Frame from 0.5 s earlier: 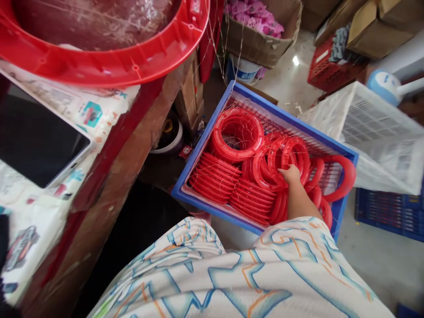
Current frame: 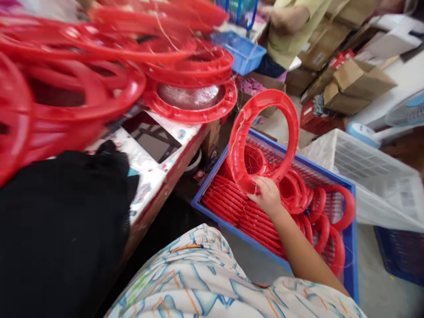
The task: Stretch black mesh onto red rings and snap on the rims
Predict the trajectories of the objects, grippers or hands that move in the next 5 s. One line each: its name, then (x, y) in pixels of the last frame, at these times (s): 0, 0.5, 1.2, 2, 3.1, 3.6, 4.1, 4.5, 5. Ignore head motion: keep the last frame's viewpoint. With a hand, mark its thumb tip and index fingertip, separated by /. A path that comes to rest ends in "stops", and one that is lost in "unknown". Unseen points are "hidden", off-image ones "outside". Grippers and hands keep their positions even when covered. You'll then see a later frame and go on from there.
red plastic ring with attached light wire: (264, 141) outside hidden hidden hidden hidden hidden hidden hidden
right hand: (248, 189)/(251, 178) (177, 190)/(163, 186) unknown

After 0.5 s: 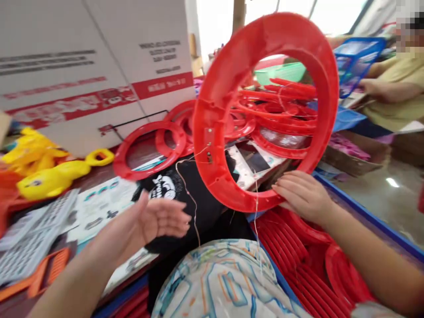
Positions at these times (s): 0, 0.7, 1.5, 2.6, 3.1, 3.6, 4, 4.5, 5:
red plastic ring with attached light wire: (266, 113) (117, 177) outside (3, 181) (11, 196) (50, 196) (71, 184) (68, 175) (62, 177)
right hand: (276, 198)/(269, 192) (173, 130)/(166, 132) (146, 100)/(146, 106) (160, 152)/(176, 150) (143, 167)/(145, 163) (147, 172)/(146, 173) (150, 174)/(152, 173) (155, 171)/(152, 174) (149, 174)/(149, 173)

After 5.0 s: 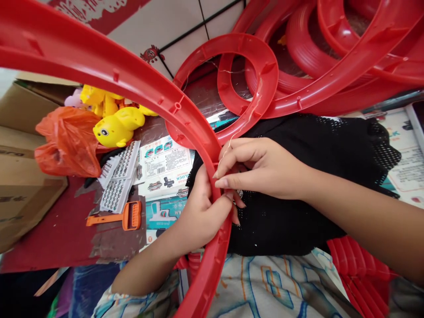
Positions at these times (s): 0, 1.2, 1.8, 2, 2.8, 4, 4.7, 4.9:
red plastic ring with attached light wire: (86, 190) (95, 193) (97, 189) (98, 191) (126, 191) (111, 167) (159, 209) (156, 210)
left hand: (236, 187)/(224, 170) (229, 186)/(216, 172) (225, 183)/(214, 171) (226, 184)/(217, 171) (238, 205)/(239, 193) (236, 187)/(239, 189) (238, 184)/(230, 175) (237, 187)/(237, 174)
right hand: (217, 184)/(216, 181) (237, 130)/(254, 138) (237, 154)/(257, 121) (237, 161)/(250, 128) (221, 175)/(226, 170) (228, 168)/(236, 170) (224, 177)/(233, 177) (227, 175)/(234, 179)

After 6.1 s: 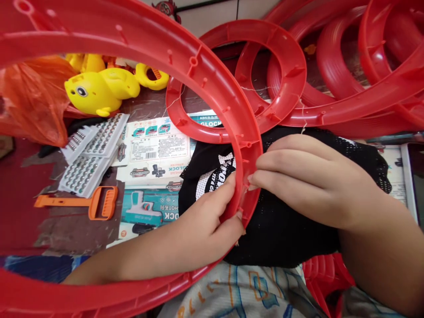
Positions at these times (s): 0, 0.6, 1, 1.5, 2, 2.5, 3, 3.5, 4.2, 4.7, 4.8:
red plastic ring with attached light wire: (109, 163) (111, 165) (122, 184) (127, 198) (128, 194) (162, 216) (152, 215) (128, 197) (152, 211) (160, 223) (152, 219)
left hand: (244, 211)/(257, 181) (252, 214)/(256, 179) (252, 207)/(245, 191) (240, 200)/(246, 184) (245, 216)/(257, 197) (259, 209)/(258, 202) (248, 193)/(244, 182) (242, 215)/(248, 202) (258, 217)/(255, 198) (249, 192)/(242, 184) (246, 198)/(241, 187)
right hand: (265, 176)/(257, 184) (257, 170)/(251, 176) (242, 180)/(242, 181) (239, 184)/(245, 180) (255, 179)/(248, 184) (243, 178)/(243, 178) (236, 180)/(236, 180) (250, 180)/(247, 185) (244, 178)/(246, 179) (239, 175)/(241, 180) (239, 180)/(243, 180)

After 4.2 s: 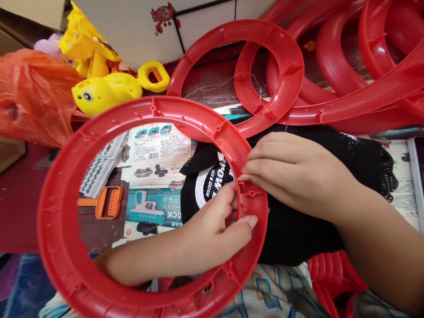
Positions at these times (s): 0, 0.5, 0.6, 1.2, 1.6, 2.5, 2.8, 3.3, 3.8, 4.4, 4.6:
red plastic ring with attached light wire: (154, 208) (163, 220) (154, 217) (130, 199) (134, 203) (133, 206) (129, 207) (147, 210) (130, 213) (149, 216) (144, 215)
left hand: (258, 215)/(256, 196) (250, 190)/(243, 182) (246, 196)/(242, 185) (249, 211)/(244, 208) (255, 224)/(257, 210) (255, 208)/(254, 187) (250, 222)/(248, 204) (265, 218)/(257, 192) (253, 224)/(245, 213) (269, 215)/(267, 204) (264, 206)/(260, 196)
right hand: (243, 175)/(246, 177) (239, 173)/(241, 178) (239, 177)/(243, 178) (251, 182)/(250, 188) (256, 181)/(250, 185) (253, 178)/(259, 179) (256, 179)/(248, 185) (250, 179)/(250, 184) (257, 183)/(251, 188) (260, 180)/(257, 190) (258, 182)/(256, 192)

